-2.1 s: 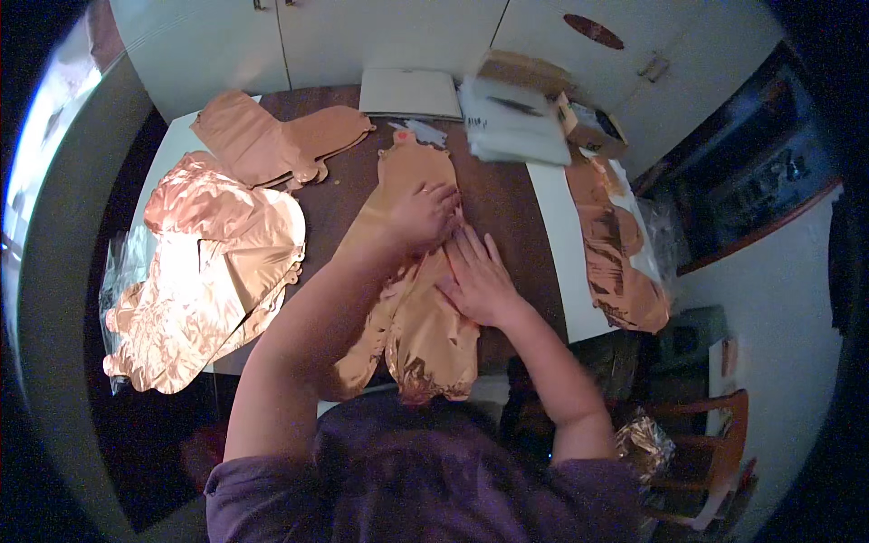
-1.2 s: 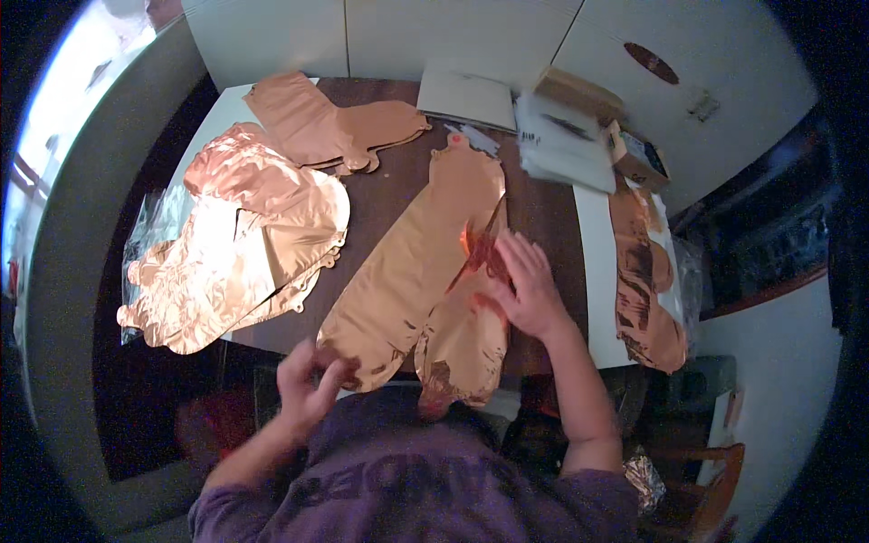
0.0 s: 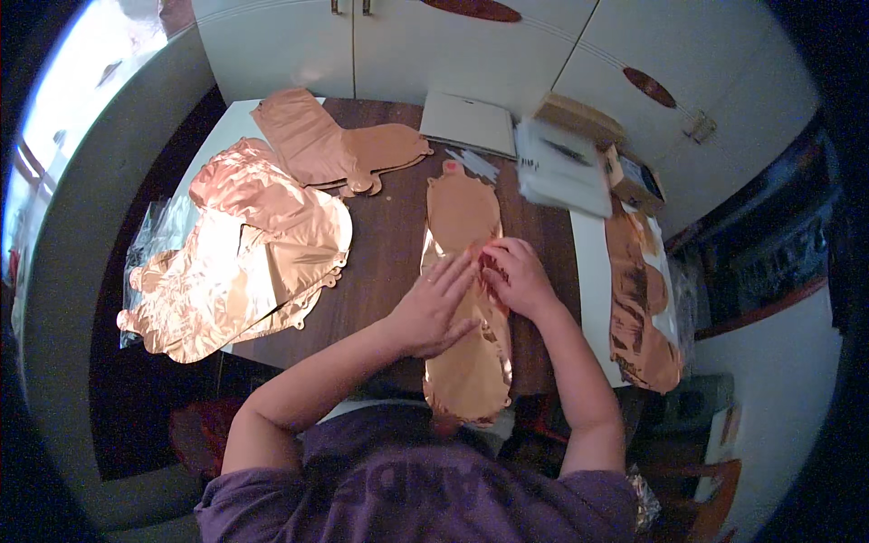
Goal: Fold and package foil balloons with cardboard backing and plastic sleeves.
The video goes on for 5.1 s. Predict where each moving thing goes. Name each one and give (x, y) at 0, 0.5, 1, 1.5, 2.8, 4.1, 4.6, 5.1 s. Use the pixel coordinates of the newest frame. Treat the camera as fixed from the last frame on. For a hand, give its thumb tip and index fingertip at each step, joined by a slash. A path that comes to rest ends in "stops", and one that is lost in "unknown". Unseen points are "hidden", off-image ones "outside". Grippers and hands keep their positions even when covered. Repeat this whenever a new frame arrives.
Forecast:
left hand: (478, 323)/(473, 263) (473, 318)/(448, 260) (475, 309)/(453, 251) (477, 310)/(456, 254) (482, 297)/(459, 245) stops
right hand: (487, 271)/(490, 249) (483, 274)/(487, 253) (428, 199)/(483, 164) (441, 189)/(490, 168) (493, 294)/(501, 261) (460, 184)/(507, 175) (493, 271)/(506, 239) (491, 284)/(498, 270)

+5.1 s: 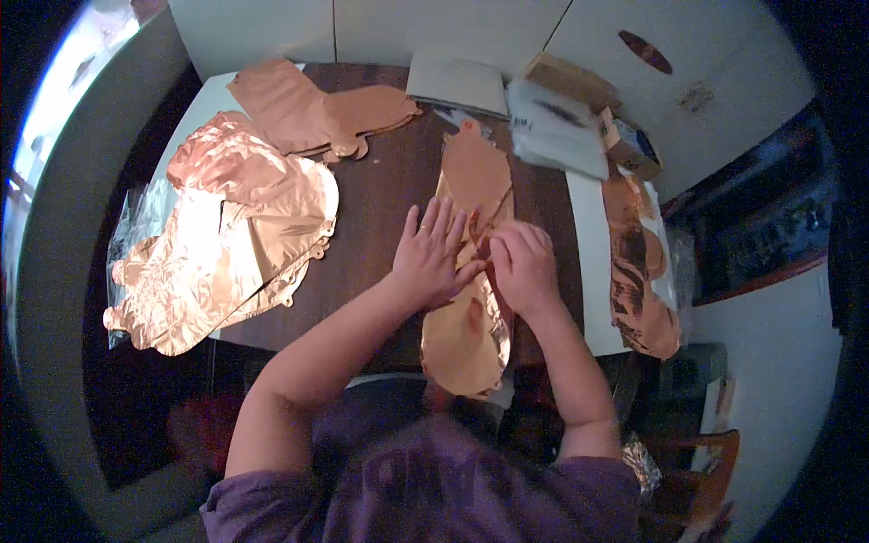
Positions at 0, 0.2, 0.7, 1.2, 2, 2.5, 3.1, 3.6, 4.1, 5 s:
right hand: (489, 247)/(496, 233) (437, 348)/(447, 334) (420, 367)/(431, 321) (424, 357)/(436, 313) (502, 287)/(504, 259) (434, 348)/(442, 330) (413, 359)/(435, 310) (431, 342)/(442, 307) (490, 256)/(501, 218) unknown

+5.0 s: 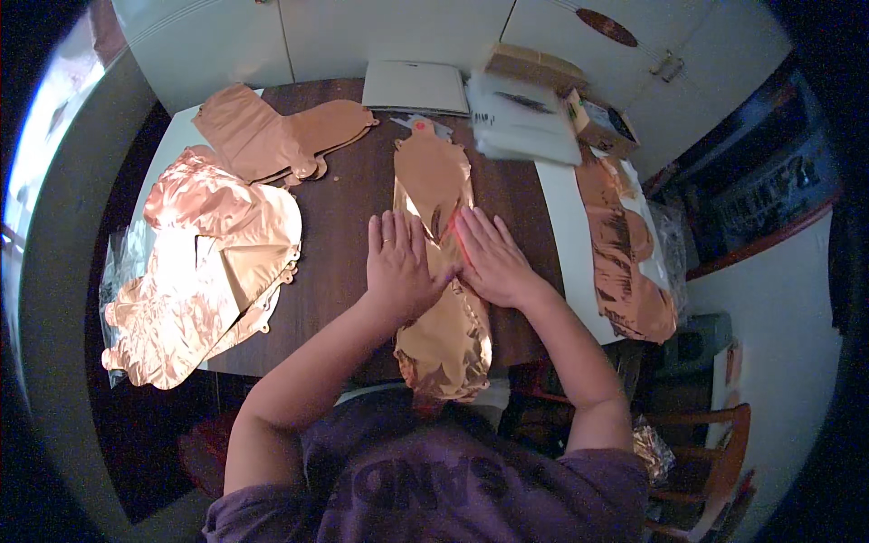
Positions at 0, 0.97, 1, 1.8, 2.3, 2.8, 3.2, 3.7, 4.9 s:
left hand: (456, 266)/(411, 213) (457, 270)/(413, 214) (458, 271)/(414, 215) (453, 266)/(411, 215) (456, 241)/(446, 203) (469, 223)/(468, 206) (466, 213)/(468, 186) (449, 290)/(424, 231) unknown

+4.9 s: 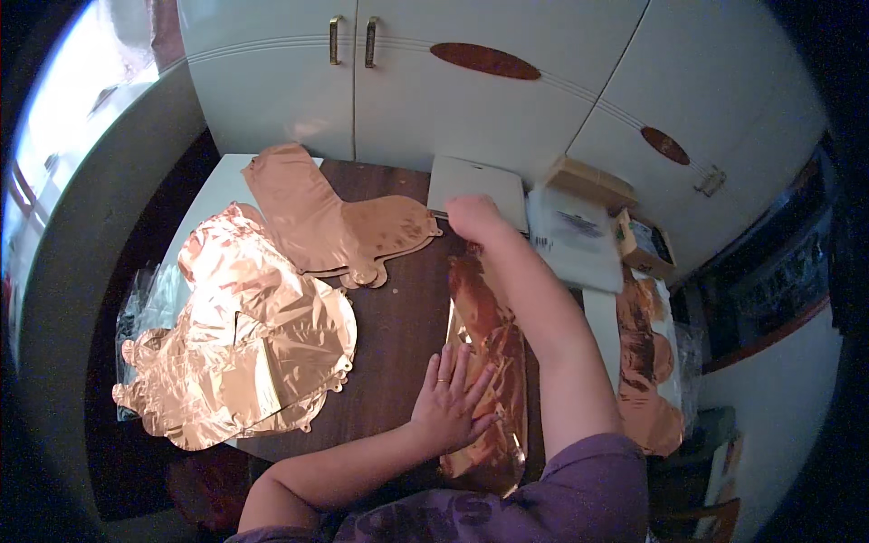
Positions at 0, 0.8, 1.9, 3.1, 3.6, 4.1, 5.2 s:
folded rose-gold foil balloon bundle: (486, 364) (486, 364) (486, 364) (486, 364) (457, 402) (458, 431) (465, 387)
FALL printed cardboard backing card: (478, 190) (481, 190) (476, 192) (510, 395) (495, 405) (493, 431) (494, 450)
right hand: (454, 218)/(456, 208) (446, 218)/(440, 201) (451, 216)/(452, 214) (548, 395)/(538, 390) (512, 469)/(501, 447) (503, 483)/(500, 474) (506, 455)/(529, 429)

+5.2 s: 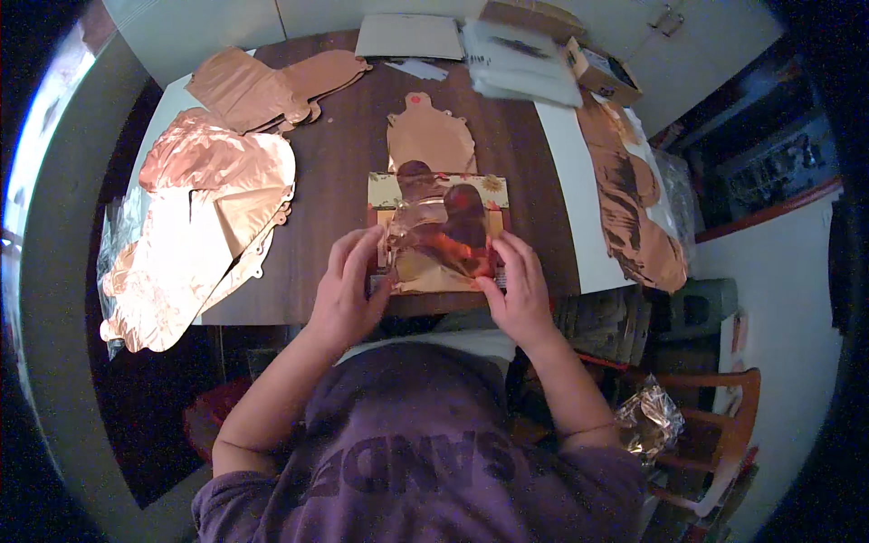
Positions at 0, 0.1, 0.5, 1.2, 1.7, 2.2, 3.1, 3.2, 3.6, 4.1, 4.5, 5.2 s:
folded rose-gold foil balloon bundle: (437, 231) (437, 227) (438, 227) (443, 222) (444, 219) (451, 213) (444, 173) (446, 172) (446, 241) (452, 247) (439, 271) (523, 214)
FALL printed cardboard backing card: (439, 229) (437, 230) (450, 224) (449, 218) (449, 218) (469, 203) (447, 246) (449, 245) (446, 247) (449, 254) (442, 274) (555, 218)
left hand: (396, 281)/(385, 239) (418, 310)/(435, 270) (414, 300)/(385, 231) (418, 296)/(398, 227) (438, 330)/(447, 259) (439, 331)/(450, 261) (442, 288)/(457, 244) (443, 288)/(458, 243) (438, 290)/(450, 250) (434, 259)/(439, 200) (425, 294)/(432, 223) (346, 239)/(346, 178)
right hand: (482, 278)/(498, 239) (481, 280)/(501, 229) (478, 289)/(504, 243) (484, 275)/(500, 233) (510, 226)/(523, 192) (529, 163)/(529, 163) (473, 150)/(486, 152) (471, 153)/(482, 158) (490, 228)/(477, 215) (490, 233)/(481, 224) (439, 279)/(454, 213) (529, 272)/(531, 253)

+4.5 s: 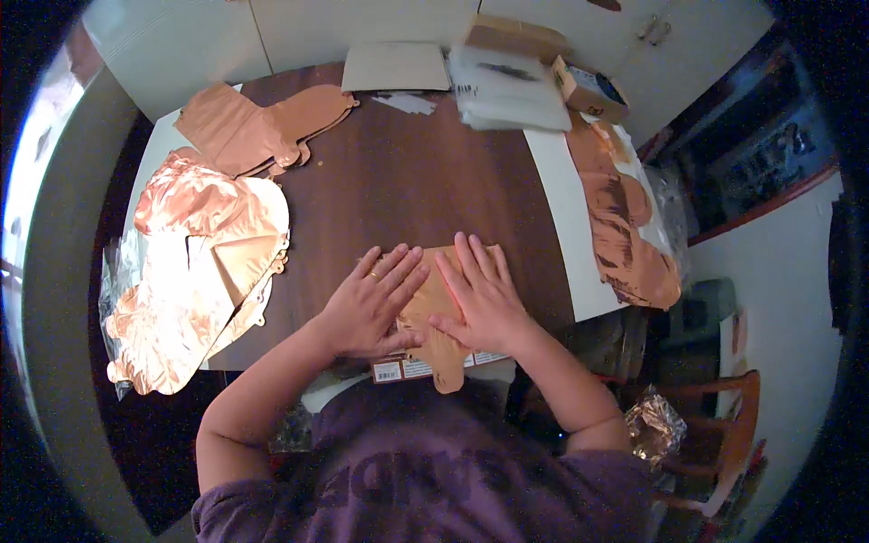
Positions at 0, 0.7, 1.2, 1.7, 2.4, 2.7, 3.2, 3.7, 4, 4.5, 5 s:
folded rose-gold foil balloon bundle: (434, 301) (514, 253) (439, 278) (427, 277) (436, 274) (432, 275) (428, 272) (427, 272) (431, 276) stops
FALL printed cardboard backing card: (437, 312) (544, 254) (440, 294) (436, 293) (436, 290) (430, 291) (425, 294) (428, 295) stops
left hand: (422, 333)/(424, 264) (342, 298)/(337, 234) (423, 331)/(430, 284) (385, 320)/(399, 290) (371, 310)/(388, 294) (375, 299)/(381, 281) (375, 275)/(359, 250) (378, 269)/(367, 228) (383, 276)/(381, 234) (381, 292)/(394, 270) (390, 313)/(393, 281)
right hand: (434, 317)/(446, 251) (521, 308)/(522, 289) (468, 363)/(458, 373) (434, 327)/(441, 273) (488, 266)/(489, 269) (469, 282)/(474, 289) (464, 282)/(464, 291) (456, 295)/(459, 304) (459, 307)/(468, 315) (456, 316)/(469, 324) (480, 312)/(498, 280)

